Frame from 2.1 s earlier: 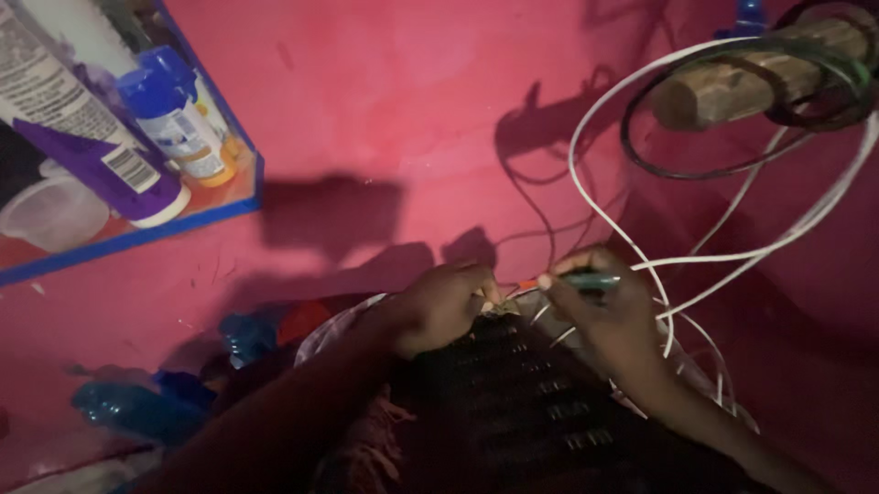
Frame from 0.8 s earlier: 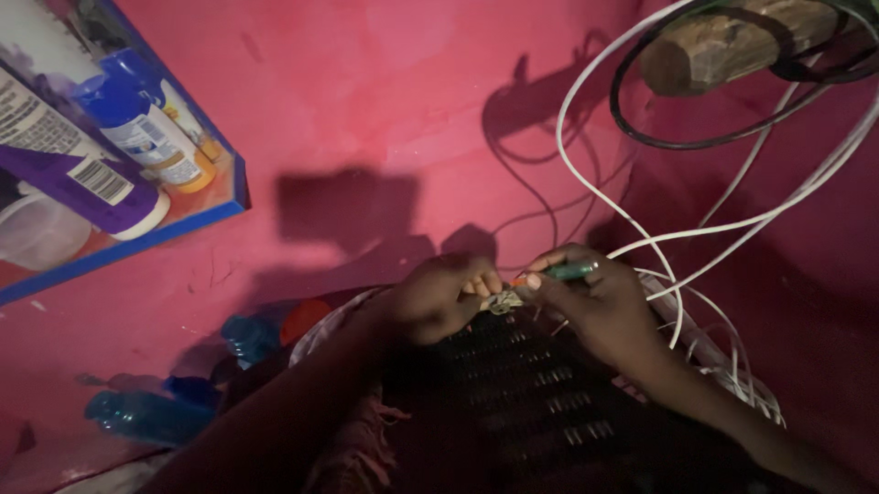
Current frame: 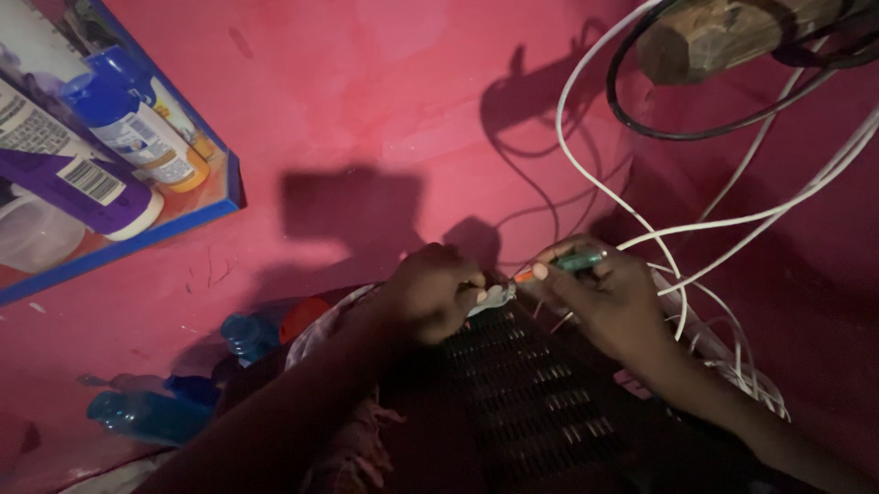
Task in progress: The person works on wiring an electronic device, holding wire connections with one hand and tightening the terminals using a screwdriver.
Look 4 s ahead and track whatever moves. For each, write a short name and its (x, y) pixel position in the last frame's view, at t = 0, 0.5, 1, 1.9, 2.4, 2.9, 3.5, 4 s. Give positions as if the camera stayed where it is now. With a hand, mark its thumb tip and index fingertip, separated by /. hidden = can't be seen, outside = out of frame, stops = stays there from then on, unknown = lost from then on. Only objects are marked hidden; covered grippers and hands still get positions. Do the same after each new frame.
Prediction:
green and orange screwdriver: (558, 268) (543, 282) (544, 288) (550, 291) (558, 278) (552, 284) (545, 280) (553, 269)
small white electrical plug: (492, 298) (494, 298) (503, 302) (512, 316) (513, 303) (509, 307) (516, 315) (509, 305)
left hand: (466, 300)/(468, 298) (486, 301)/(490, 296) (483, 301)/(485, 292) (496, 317)/(499, 305) (495, 291)/(495, 309) (490, 312)/(492, 303) (493, 313)/(496, 305) (490, 299)/(491, 296)
right hand: (545, 275)/(538, 270) (529, 289)/(525, 286) (527, 297)/(524, 300) (526, 297)/(541, 310) (545, 285)/(538, 282) (536, 291)/(538, 292) (522, 287)/(539, 303) (538, 273)/(529, 279)

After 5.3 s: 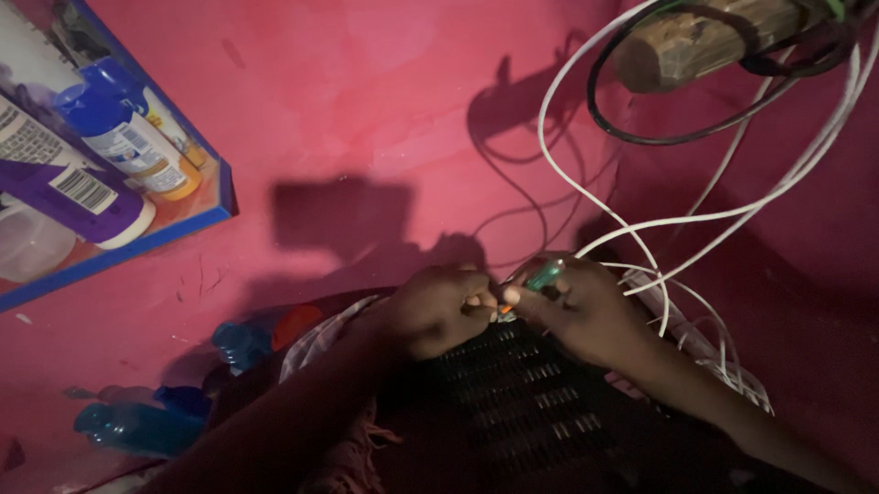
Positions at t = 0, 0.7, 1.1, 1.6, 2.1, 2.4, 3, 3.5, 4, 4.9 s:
small white electrical plug: (503, 316) (507, 324) (517, 325) (509, 312) (508, 308) (508, 316) (527, 333) (512, 323) (515, 325) (523, 337)
left hand: (488, 317)/(490, 303) (486, 335)/(494, 321) (486, 329)/(487, 321) (494, 313)/(494, 300) (505, 314)/(503, 297) (499, 318)/(502, 309) (492, 341)/(499, 330) (497, 330)/(504, 320) (496, 329)/(496, 319) (498, 347)/(494, 335)
right hand: (513, 298)/(522, 308) (514, 308)/(508, 256) (534, 294)/(537, 257) (518, 297)/(513, 262) (518, 293)/(517, 256) (520, 294)/(518, 264) (531, 307)/(525, 265) (520, 306)/(521, 268) (521, 300)/(522, 252) (520, 316)/(524, 276)

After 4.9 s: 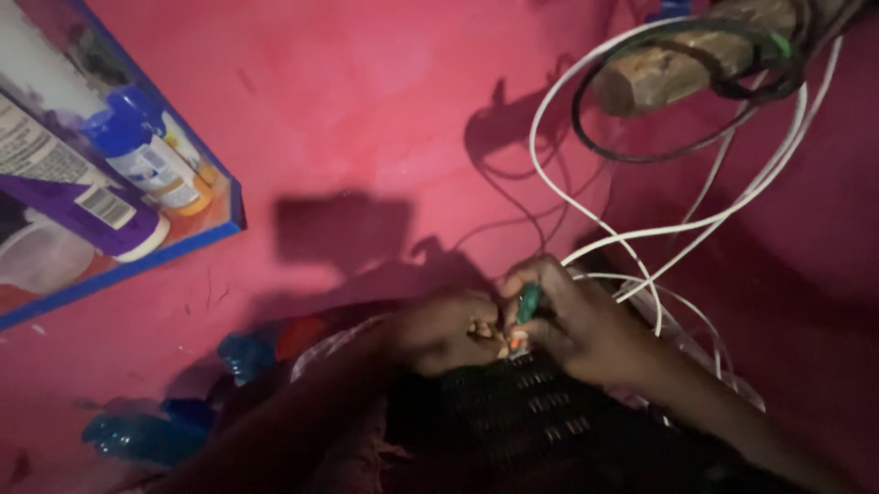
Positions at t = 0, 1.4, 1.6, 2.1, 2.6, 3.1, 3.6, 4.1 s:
small white electrical plug: (516, 349) (491, 337) (490, 338) (491, 343) (495, 347) (494, 351) (501, 344) (497, 344)
left hand: (491, 358)/(488, 347) (471, 354)/(471, 339) (473, 342)/(474, 332) (475, 350)/(482, 333) (474, 360)/(475, 350) (480, 364)/(483, 355) (479, 357)/(470, 350) (477, 349)/(485, 339)
right hand: (512, 328)/(514, 288) (506, 321)/(506, 263) (508, 325)/(508, 266) (501, 326)/(510, 288) (500, 338)/(512, 307) (506, 343)/(511, 323) (505, 341)/(508, 331) (514, 319)/(518, 273)

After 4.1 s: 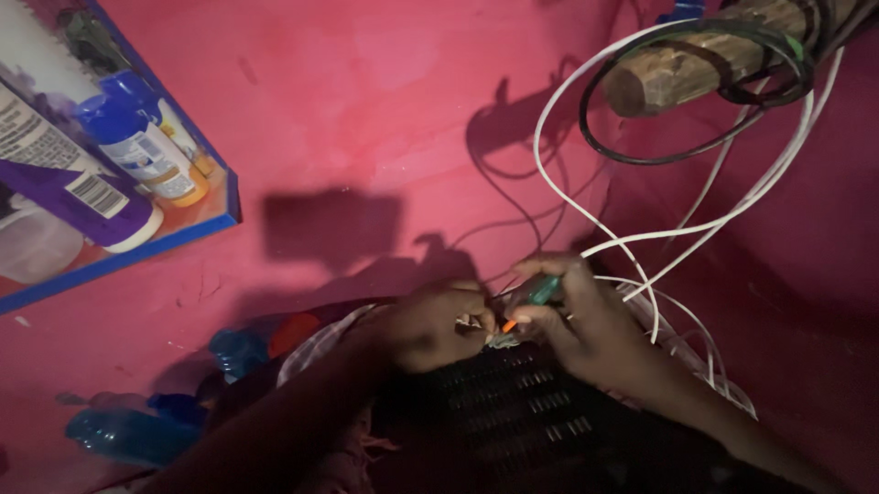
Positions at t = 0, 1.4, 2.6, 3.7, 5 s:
green and orange screwdriver: (532, 302) (532, 317) (533, 307) (587, 262) (542, 300)
small white electrical plug: (501, 340) (511, 349) (509, 337) (500, 315) (512, 337)
left hand: (481, 344)/(489, 335) (482, 351)/(474, 345) (498, 338)/(496, 323) (479, 322)/(481, 306) (487, 345)/(514, 317)
right hand: (520, 315)/(525, 269) (520, 334)/(531, 312) (516, 320)/(525, 300) (575, 265)/(609, 208) (535, 314)/(538, 299)

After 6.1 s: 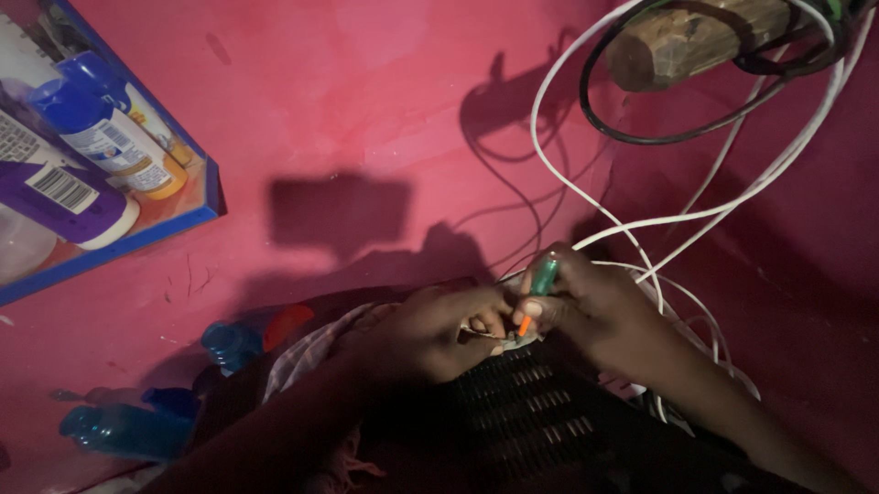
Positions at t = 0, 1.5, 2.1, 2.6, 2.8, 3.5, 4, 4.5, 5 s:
green and orange screwdriver: (538, 292) (552, 305) (555, 312) (554, 310) (550, 315) (545, 302) (536, 310) (541, 322) (537, 300)
left hand: (494, 354)/(512, 326) (505, 362)/(517, 345) (504, 367)/(523, 353) (508, 359)/(525, 348) (508, 356)/(524, 348) (498, 353)/(509, 346) (508, 348)/(520, 333) (519, 357)/(523, 354) (510, 353)/(532, 339)
right hand: (526, 304)/(530, 296) (535, 323)/(540, 312) (543, 328)/(545, 318) (539, 330)/(544, 315) (537, 334)/(542, 317) (534, 320)/(543, 310) (525, 327)/(528, 314) (522, 343)/(531, 327) (518, 319)/(530, 307)

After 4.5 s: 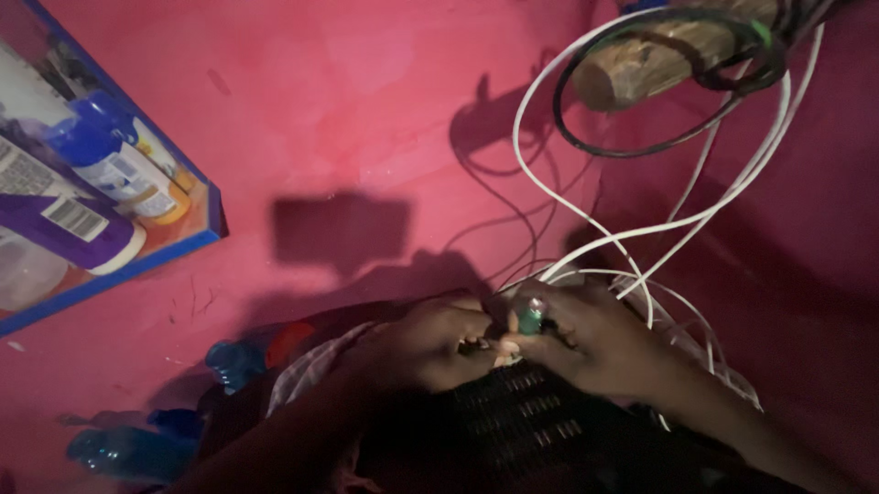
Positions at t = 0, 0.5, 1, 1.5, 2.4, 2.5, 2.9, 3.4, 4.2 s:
green and orange screwdriver: (527, 327) (524, 305) (516, 304) (515, 311) (520, 315) (520, 315) (515, 314) (508, 308) (511, 307)
left hand: (507, 362)/(512, 359) (499, 358)/(521, 343) (517, 343)/(519, 333) (517, 343)/(519, 334) (511, 343)/(517, 330) (511, 339)/(525, 335) (526, 339)/(518, 318) (509, 322)/(510, 306) (528, 337)/(523, 301)
right hand: (510, 347)/(518, 332) (505, 324)/(518, 312) (508, 326)/(500, 278) (513, 315)/(493, 273) (525, 322)/(509, 281) (527, 311)/(512, 277) (514, 322)/(498, 263) (515, 311)/(503, 256) (509, 323)/(498, 258)

